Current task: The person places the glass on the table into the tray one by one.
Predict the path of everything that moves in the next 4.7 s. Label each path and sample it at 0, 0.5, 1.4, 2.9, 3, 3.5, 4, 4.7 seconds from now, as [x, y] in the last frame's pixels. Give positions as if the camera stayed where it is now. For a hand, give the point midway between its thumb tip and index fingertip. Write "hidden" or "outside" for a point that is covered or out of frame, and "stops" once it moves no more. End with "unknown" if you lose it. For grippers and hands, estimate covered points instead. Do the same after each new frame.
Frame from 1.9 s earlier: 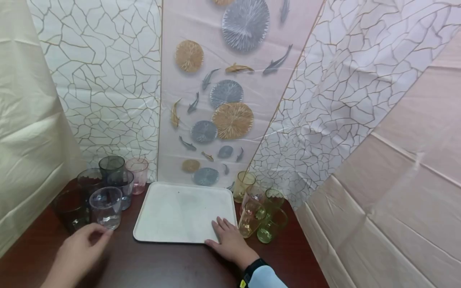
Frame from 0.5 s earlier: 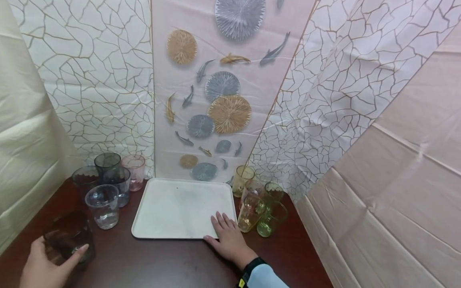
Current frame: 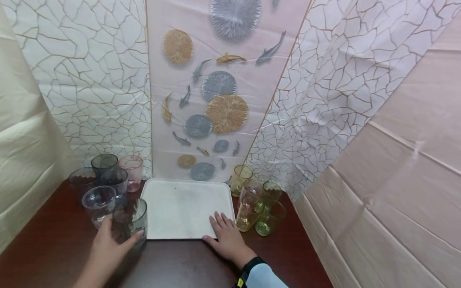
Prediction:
dark gray glass: [131, 222] [150, 182] [156, 173] stops
clear glass: [99, 206] [99, 206] [99, 206] [99, 206] [99, 206] [102, 208] [107, 208] [145, 191]
left hand: [136, 221] [153, 182] [159, 173] [100, 220] [101, 214] [106, 207] [113, 206] [149, 189]

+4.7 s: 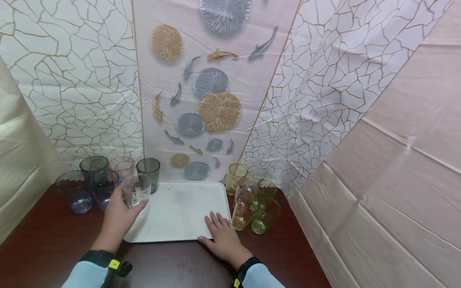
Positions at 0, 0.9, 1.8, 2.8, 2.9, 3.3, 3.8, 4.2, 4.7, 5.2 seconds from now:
blue glass: [75, 191] [75, 191] [74, 192] [98, 212] [109, 212] [131, 212] [135, 213] stops
left hand: [141, 191] [143, 191] [78, 190] [103, 210] [114, 210] [136, 211] [138, 215] [138, 215] [140, 224] [140, 224]

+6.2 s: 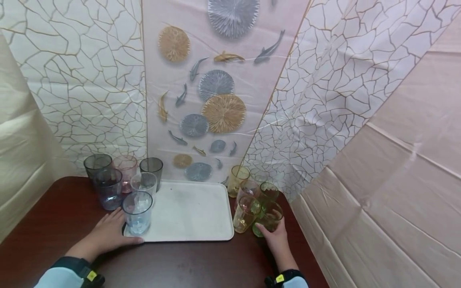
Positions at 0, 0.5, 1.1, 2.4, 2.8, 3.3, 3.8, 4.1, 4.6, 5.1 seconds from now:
green glass: [268, 219] [267, 234] [209, 211] [172, 178] stops
yellow glass: [246, 215] [246, 215] [246, 215] [246, 215] [246, 215] [246, 215] [246, 215] [247, 214] [249, 213] [209, 204]
right hand: [269, 215] [265, 230] [209, 207] [180, 173] [181, 175] [199, 213] [254, 220] [250, 213] [249, 211] [210, 199]

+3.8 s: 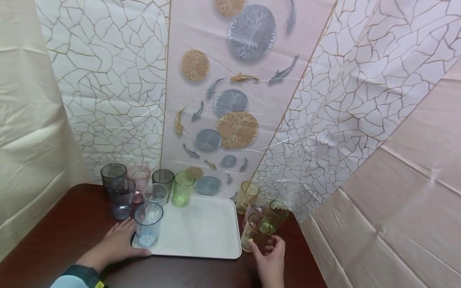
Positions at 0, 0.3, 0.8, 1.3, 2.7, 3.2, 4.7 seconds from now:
yellow glass: [254, 233] [256, 231] [258, 229] [218, 217] [180, 207] [180, 201] [180, 201]
right hand: [263, 237] [258, 229] [258, 227] [219, 213] [184, 203] [220, 213] [280, 220]

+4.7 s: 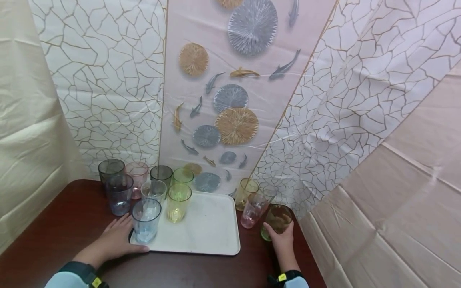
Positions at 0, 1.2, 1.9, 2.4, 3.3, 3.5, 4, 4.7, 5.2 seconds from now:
green glass: [277, 222] [181, 223] [175, 224] stops
pink glass: [253, 211] [253, 211] [253, 211] [253, 211] [254, 209] [251, 207] [225, 199] [203, 185] [201, 188]
right hand: [279, 217] [183, 221] [177, 220] [217, 217] [257, 204] [255, 202] [230, 193] [209, 180] [206, 182]

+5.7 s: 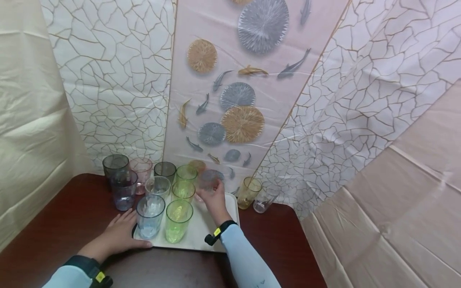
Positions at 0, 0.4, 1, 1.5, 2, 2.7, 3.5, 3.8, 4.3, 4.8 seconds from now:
clear glass: [266, 198] [266, 198] [267, 198] [269, 201] [250, 207] [207, 200] stops
right hand: [213, 183] [244, 195] [274, 194] [275, 196] [255, 201] [213, 196] [214, 200] [236, 201] [257, 188] [257, 186]

